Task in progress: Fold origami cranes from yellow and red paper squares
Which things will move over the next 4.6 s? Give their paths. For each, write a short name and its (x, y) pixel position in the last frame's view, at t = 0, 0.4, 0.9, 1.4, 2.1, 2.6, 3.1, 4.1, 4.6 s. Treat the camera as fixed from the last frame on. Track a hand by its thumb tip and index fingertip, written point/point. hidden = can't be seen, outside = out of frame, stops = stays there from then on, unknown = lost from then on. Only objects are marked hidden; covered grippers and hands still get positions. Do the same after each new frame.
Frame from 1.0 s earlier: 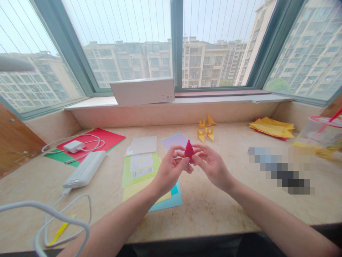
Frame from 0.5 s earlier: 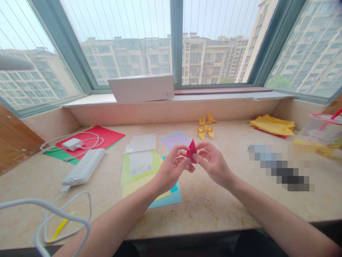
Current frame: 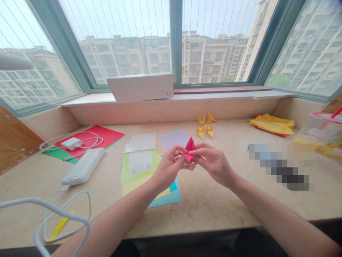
right hand: (194, 158)/(189, 155) (193, 159)/(190, 158) (192, 158)/(196, 145) (190, 155)/(189, 160) (190, 154)/(186, 155) (192, 154)/(189, 160) (192, 155)/(189, 152) (195, 152)/(191, 153) (193, 152)/(193, 145)

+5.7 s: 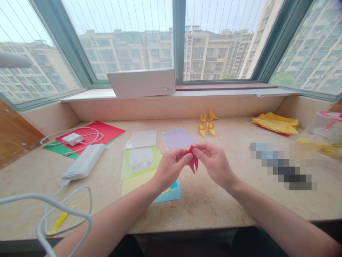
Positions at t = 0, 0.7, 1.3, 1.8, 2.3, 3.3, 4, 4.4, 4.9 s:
red origami paper crane: (193, 157) (190, 153) (191, 153) (192, 150) (188, 151) (185, 148) (187, 145) (185, 148) (188, 152)
left hand: (195, 155)/(196, 155) (194, 155)/(194, 155) (194, 153)/(193, 157) (190, 151)/(188, 137) (190, 153)/(191, 150) (189, 152)/(189, 146) (187, 148)/(187, 147) (187, 148)/(187, 148) (188, 153)/(189, 155)
right hand: (193, 149)/(190, 150) (193, 150)/(190, 153) (193, 149)/(191, 153) (195, 146)/(194, 140) (190, 154)/(190, 146) (189, 152)/(191, 142) (190, 152)/(186, 153) (195, 148)/(190, 148) (196, 149)/(192, 149)

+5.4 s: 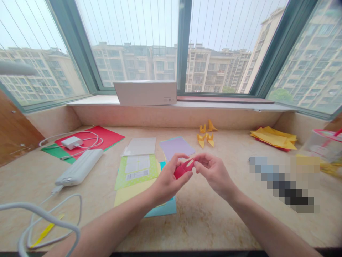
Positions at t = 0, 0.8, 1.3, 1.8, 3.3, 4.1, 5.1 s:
left hand: (193, 172)/(190, 160) (191, 168)/(191, 167) (190, 167)/(189, 167) (188, 166)/(188, 165) (187, 162)/(188, 171) (195, 173)/(195, 170) (191, 170)/(196, 169)
right hand: (192, 164)/(192, 162) (193, 164)/(193, 162) (193, 161)/(191, 162) (191, 163)/(188, 162) (194, 159)/(190, 160) (193, 165)/(190, 156) (195, 165)/(192, 164)

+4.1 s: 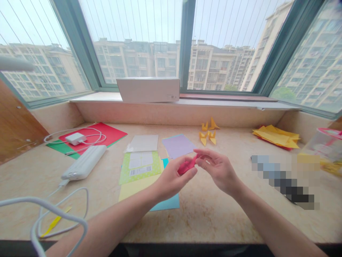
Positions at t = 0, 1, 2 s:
right hand: (196, 162)/(193, 152) (198, 162)/(195, 160) (198, 162)/(195, 163)

